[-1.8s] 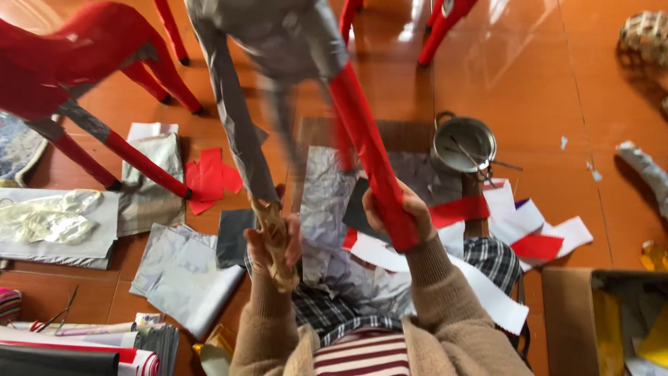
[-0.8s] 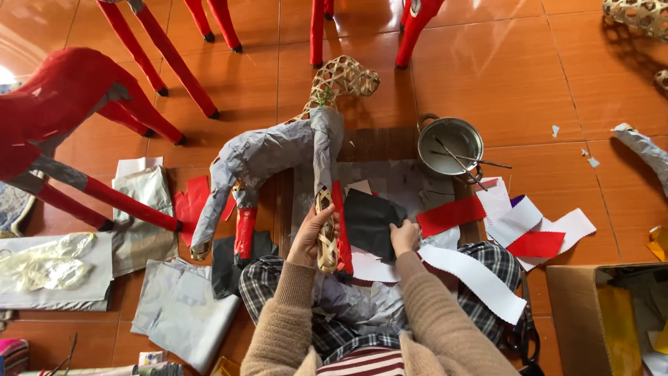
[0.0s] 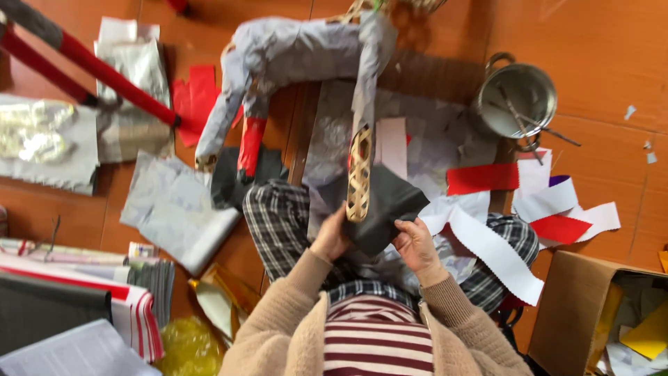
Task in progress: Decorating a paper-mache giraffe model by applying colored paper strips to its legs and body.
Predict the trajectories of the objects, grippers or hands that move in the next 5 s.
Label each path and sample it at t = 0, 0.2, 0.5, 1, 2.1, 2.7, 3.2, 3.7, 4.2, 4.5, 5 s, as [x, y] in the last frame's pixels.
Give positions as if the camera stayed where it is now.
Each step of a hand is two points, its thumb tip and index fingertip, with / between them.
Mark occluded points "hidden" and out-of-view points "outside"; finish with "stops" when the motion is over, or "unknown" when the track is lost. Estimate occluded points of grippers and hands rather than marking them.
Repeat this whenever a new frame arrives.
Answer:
paper-mache giraffe model: [308, 52] [308, 52] [308, 52] [308, 52] [308, 56] [308, 53] [313, 53] [311, 52] [317, 50] [322, 48] [324, 46]
black paper square: [378, 209] [355, 211] [350, 212] [333, 196] [363, 208] [367, 211] [359, 212] [360, 210] [361, 204] stops
long red paper strip with white back: [470, 232] [470, 232] [470, 232] [470, 232] [470, 232] [470, 232] [470, 232] [470, 232] [461, 227] [460, 225] [508, 185]
left hand: [348, 200]/[360, 202] [333, 201]/[341, 200] [325, 212]/[341, 213] [337, 226]/[340, 199] [381, 187]/[352, 155] [373, 188]/[357, 163] [373, 183]/[361, 163] [374, 184]/[363, 171] [367, 179]/[358, 174] [372, 180]/[364, 176] [370, 166]/[368, 171]
right hand: [395, 219]/[399, 214] [398, 216]/[398, 208] [409, 221]/[415, 203] [364, 199]/[370, 200] [360, 185]/[357, 173] [372, 210]/[382, 201] [363, 201]/[365, 182] [372, 195]/[365, 166] [388, 220]/[397, 210] [393, 232]/[398, 220] [470, 146]/[460, 134]

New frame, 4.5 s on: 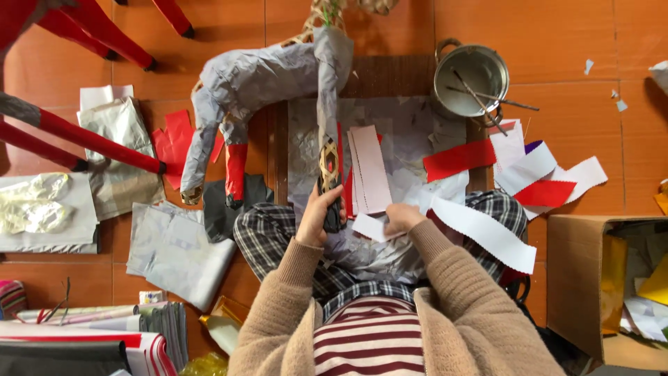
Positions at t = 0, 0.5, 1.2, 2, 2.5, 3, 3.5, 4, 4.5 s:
black paper square: [333, 214] [334, 213] [329, 213] [322, 223] [316, 229] [329, 227] stops
long red paper strip with white back: [449, 212] [479, 164] [514, 200] [393, 215] [393, 217] [406, 210] [414, 205] [415, 205] [425, 215]
left hand: [342, 187]/[335, 185] [335, 174]/[336, 179] [336, 178]/[334, 182] [318, 171]/[334, 178] [286, 175]/[312, 176] [319, 187]/[322, 195] [323, 192]/[319, 192] [359, 197]/[331, 183] [357, 200]/[331, 177]
right hand: [385, 232]/[389, 219] [431, 135]/[421, 126] [417, 96]/[431, 90] [324, 202]/[311, 185] [324, 214]/[314, 196] [351, 227]/[356, 257] [350, 195]/[354, 196] [349, 198]/[351, 200] [340, 180]/[334, 182]

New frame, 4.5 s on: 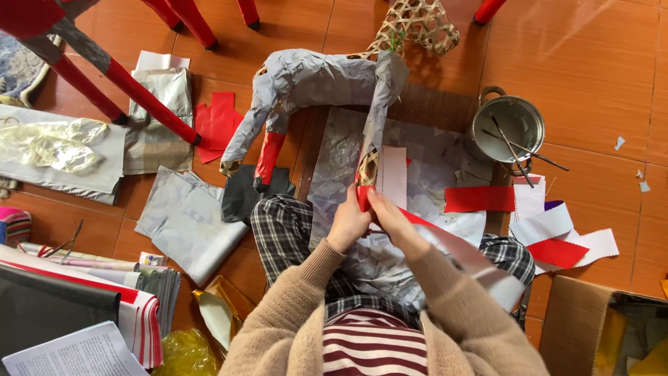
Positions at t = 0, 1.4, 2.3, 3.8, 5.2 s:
paper-mache giraffe model: [329, 81] [322, 84] [325, 83] [321, 82] [314, 87]
long red paper strip with white back: [444, 238] [404, 183] [357, 137] [379, 166] [355, 176]
left hand: [379, 210]/[359, 184] [381, 202]/[359, 178] [382, 213]/[354, 178] [370, 177]/[341, 156] [362, 114]/[351, 72]
right hand: [369, 188]/[360, 189] [372, 190]/[370, 200] [350, 184]/[352, 179] [412, 171]/[411, 165] [353, 168]/[382, 148]

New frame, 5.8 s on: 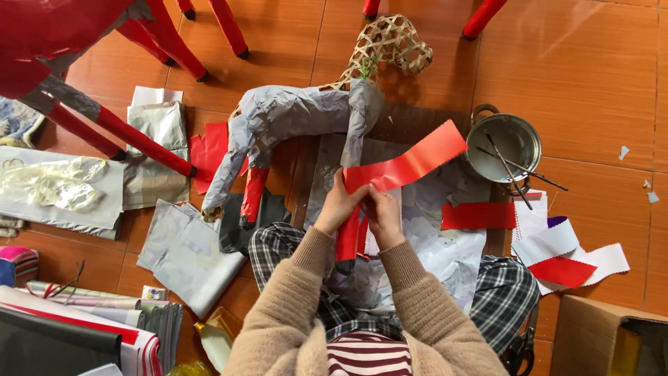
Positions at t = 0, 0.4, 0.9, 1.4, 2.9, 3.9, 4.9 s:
long red paper strip with white back: [386, 174] [359, 185] [351, 197] [350, 187] [354, 204] [357, 201] [362, 202]
thin glue stick: [508, 170] [508, 170] [508, 170] [508, 170] [508, 170] [427, 178] [360, 190]
left hand: [369, 185]/[342, 169] [364, 194]/[343, 173] [334, 145]/[319, 110] [358, 151]/[339, 138] [346, 154]/[333, 125] [340, 147]/[344, 137] [324, 144]/[350, 135]
right hand: [369, 184]/[368, 194] [368, 179]/[364, 176] [347, 157]/[349, 158] [367, 157]/[366, 169] [392, 144]/[396, 136] [433, 202]/[429, 194] [384, 231]/[369, 209]

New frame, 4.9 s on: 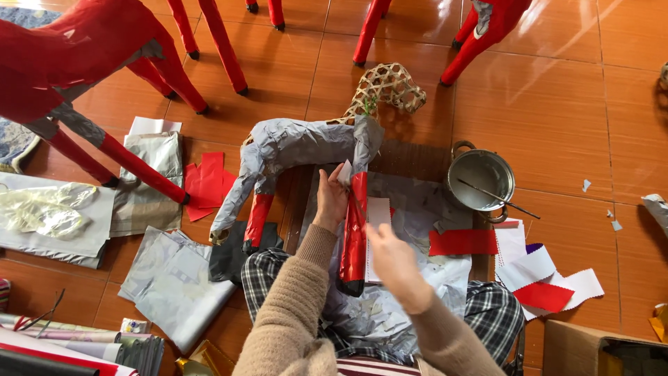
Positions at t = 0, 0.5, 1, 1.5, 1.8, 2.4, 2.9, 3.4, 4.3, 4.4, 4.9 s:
paper-mache giraffe model: [311, 144] [312, 143] [317, 141] [314, 139] [315, 140] [314, 142] [312, 142] [313, 142] [334, 123] [344, 127] [364, 145]
black paper square: [353, 287] [353, 287] [353, 287] [353, 287] [353, 287] [353, 287] [353, 287] [353, 287] [429, 235] [460, 226] [499, 250]
long red paper strip with white back: [356, 225] [356, 226] [357, 229] [360, 227] [361, 228] [358, 229] [356, 229] [354, 228] [410, 174] [430, 170] [457, 191]
thin glue stick: [358, 209] [488, 184] [478, 195] stops
left hand: [321, 170]/[345, 162] [326, 167]/[355, 163] [326, 167]/[346, 158] [359, 189]/[347, 182] [356, 191]/[356, 178] [354, 197]/[354, 183] [356, 194]/[347, 181] [354, 196]/[346, 184] [247, 201]/[241, 190] [276, 216]/[268, 201] [322, 262]/[316, 243]
right hand: [380, 250]/[364, 229] [472, 199]/[479, 187] [350, 171]/[362, 179] [361, 170]/[367, 176] [361, 176]/[368, 178] [352, 158]/[352, 173] [355, 168]/[356, 167] [355, 171]/[357, 164] [431, 201]/[423, 182] [462, 193]/[450, 186] [515, 277]/[515, 279]

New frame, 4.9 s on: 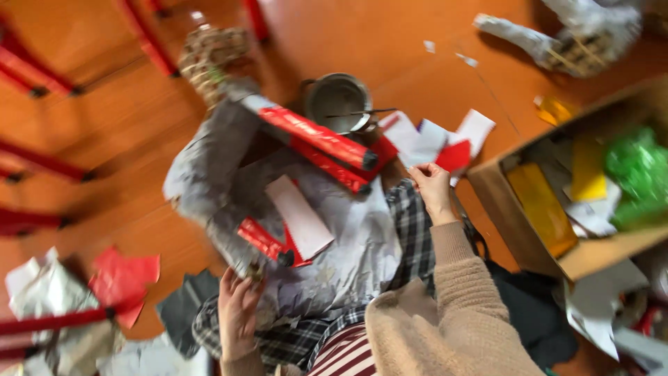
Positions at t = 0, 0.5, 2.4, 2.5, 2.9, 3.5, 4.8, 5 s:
paper-mache giraffe model: [214, 151] [228, 151] [216, 154] [216, 154] [216, 154] [216, 154] [218, 144] [218, 146]
black paper square: hidden hidden [449, 235] [374, 243] [333, 288] [275, 277] [269, 252] [269, 258]
left hand: [247, 279]/[235, 266] [250, 281]/[259, 275] unknown
right hand: [412, 167]/[413, 169] [559, 188]/[555, 188] [441, 255]/[443, 237] [381, 273]/[376, 250] [326, 255]/[335, 234] [285, 265]/[279, 249] [244, 266]/[251, 262] [244, 263]/[246, 255]

